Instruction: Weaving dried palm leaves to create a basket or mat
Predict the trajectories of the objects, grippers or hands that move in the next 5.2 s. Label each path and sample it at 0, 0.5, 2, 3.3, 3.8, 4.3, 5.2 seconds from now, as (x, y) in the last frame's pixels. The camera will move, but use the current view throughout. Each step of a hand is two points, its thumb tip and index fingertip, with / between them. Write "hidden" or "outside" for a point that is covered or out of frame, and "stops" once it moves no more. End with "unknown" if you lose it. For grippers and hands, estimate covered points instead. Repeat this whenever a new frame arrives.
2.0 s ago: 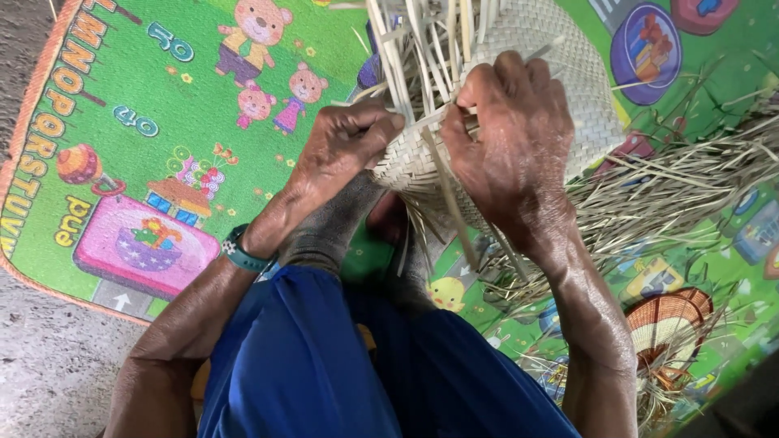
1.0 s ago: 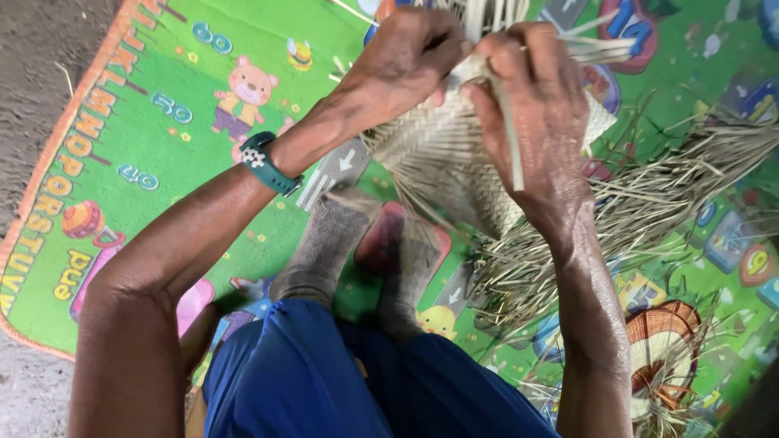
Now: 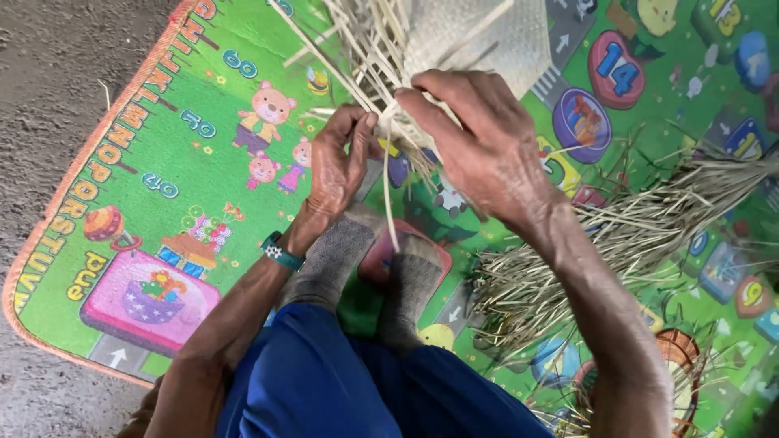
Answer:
partly woven palm leaf basket: (444, 61) (445, 63) (509, 90) (486, 99) stops
left hand: (378, 121)/(376, 128) (406, 128)/(408, 125) (517, 99)/(509, 101) (484, 110)/(469, 117) (493, 119)/(486, 122) (491, 115)/(480, 121) (469, 131)/(446, 133)
right hand: (423, 108)/(403, 96) (441, 96)/(434, 82) (510, 134)/(513, 130) (524, 131)/(523, 122) (509, 120)/(510, 127) (502, 128)/(510, 114) (516, 131)/(514, 119)

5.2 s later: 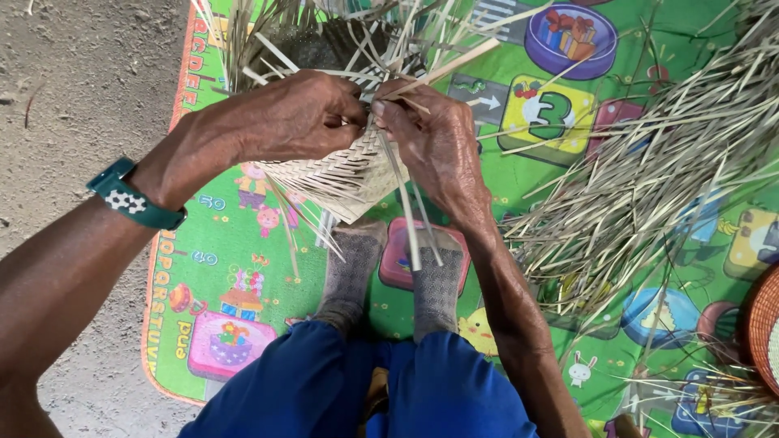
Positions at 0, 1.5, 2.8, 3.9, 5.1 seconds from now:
left hand: (348, 136)/(324, 149) (370, 126)/(356, 138) (369, 121)/(365, 122) (341, 118)/(338, 134) (346, 107)/(329, 114)
right hand: (381, 112)/(374, 103) (386, 146)/(389, 146) (390, 120)/(380, 114) (364, 135)/(360, 123) (353, 162)/(356, 148)

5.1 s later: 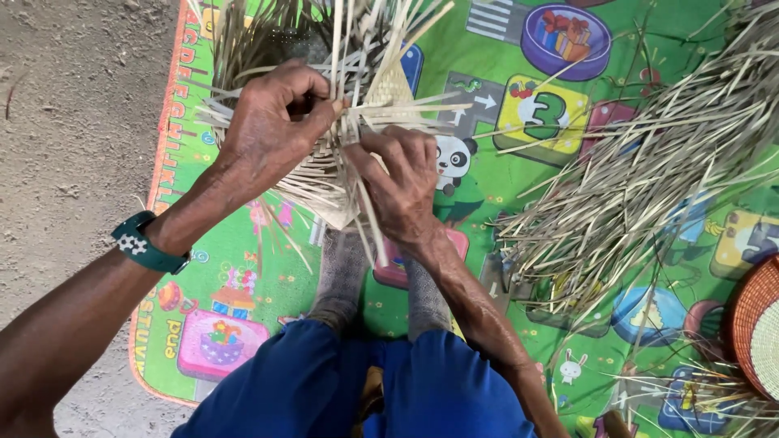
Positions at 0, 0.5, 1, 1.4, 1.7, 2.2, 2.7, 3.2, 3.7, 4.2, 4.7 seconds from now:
left hand: (337, 106)/(319, 114) (337, 106)/(314, 125) (341, 122)/(323, 133) (344, 121)/(334, 134) (334, 133)/(334, 132) (334, 128)/(329, 145) (335, 132)/(332, 153) (346, 141)/(341, 158) (342, 147)/(351, 144) (337, 134)/(334, 116) (347, 150)/(340, 119)
right hand: (345, 161)/(347, 147) (345, 153)/(344, 135) (353, 137)/(353, 127) (369, 113)/(366, 106) (410, 78)/(424, 65) (362, 151)/(354, 137) (360, 160)/(353, 145) (380, 142)/(373, 135) (386, 142)/(376, 135) (367, 165)/(347, 159) (366, 153)/(358, 136)

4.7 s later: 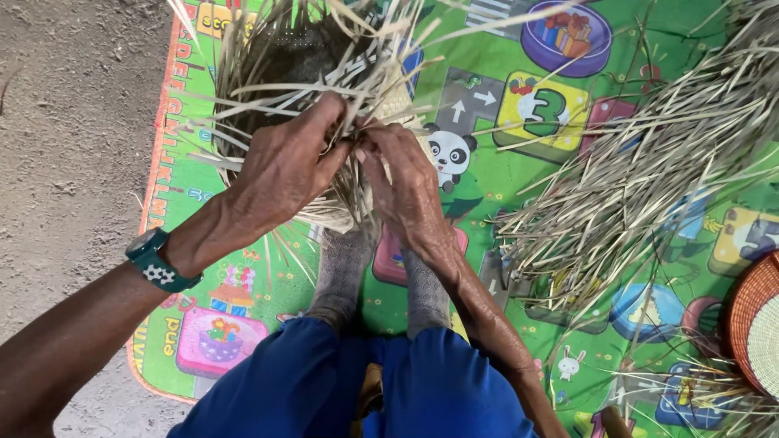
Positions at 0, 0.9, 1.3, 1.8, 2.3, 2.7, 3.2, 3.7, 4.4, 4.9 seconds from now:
partly woven palm leaf basket: (319, 118) (328, 122) (332, 140) (305, 113) (456, 92) (453, 92) (359, 97) (349, 82) (346, 71) (345, 78)
left hand: (347, 148)/(340, 117) (349, 157)/(310, 179) (323, 188)/(337, 188) (338, 102)/(326, 93) (382, 125)/(377, 129) (370, 134)/(379, 121) (405, 116)/(391, 126) (442, 111)/(429, 116) (392, 146)/(367, 142) (382, 145)/(370, 147)
right hand: (366, 151)/(358, 134) (259, 230)/(251, 228) (262, 233)/(250, 235) (259, 224)/(247, 204) (305, 236)/(297, 216) (547, 197)/(558, 181) (477, 150)/(461, 119) (432, 158)/(424, 136) (482, 147)/(463, 152) (414, 174)/(418, 163)

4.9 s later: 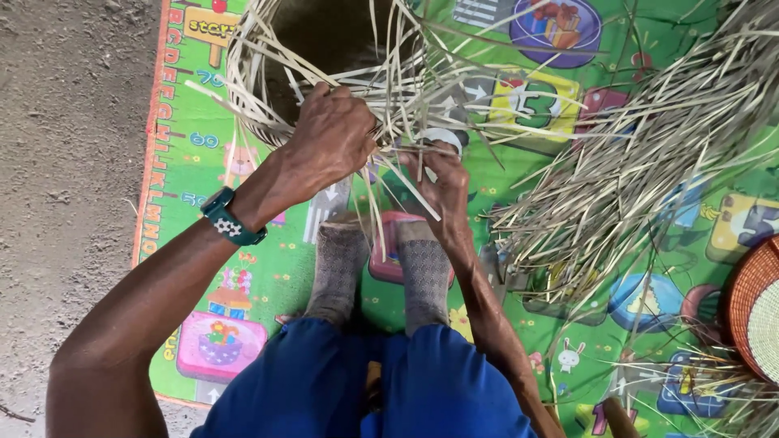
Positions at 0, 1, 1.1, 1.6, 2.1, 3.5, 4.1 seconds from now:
partly woven palm leaf basket: (329, 71) (303, 70) (302, 72) (321, 117) stops
left hand: (368, 137)/(357, 138) (261, 119)/(264, 132) (257, 114)/(254, 131) (308, 118)/(308, 124) (308, 125)/(310, 133) (317, 151)/(304, 167) (319, 161)/(308, 153)
right hand: (401, 164)/(405, 153) (358, 126)/(360, 116) (359, 126)/(358, 108) (394, 122)/(388, 112) (403, 126)/(393, 110) (359, 120)/(373, 114) (360, 128)/(348, 118)

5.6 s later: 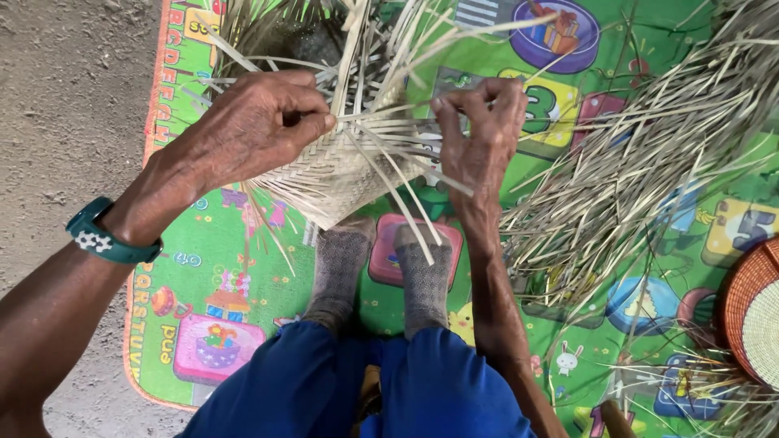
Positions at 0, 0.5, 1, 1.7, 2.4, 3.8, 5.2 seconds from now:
partly woven palm leaf basket: (326, 119) (328, 121) (321, 121) (312, 116) (313, 119) (306, 121) (306, 121)
left hand: (325, 123)/(312, 138) (316, 118)/(309, 128) (308, 122)/(314, 125) (311, 130)/(316, 135) (311, 151)/(294, 166) (312, 127)/(313, 133) (320, 140)/(311, 148)
right hand: (438, 99)/(446, 106) (445, 109)/(459, 108) (446, 124)/(448, 101) (338, 135)/(341, 112) (343, 131)/(343, 121) (340, 147)/(338, 127) (358, 144)/(354, 134)

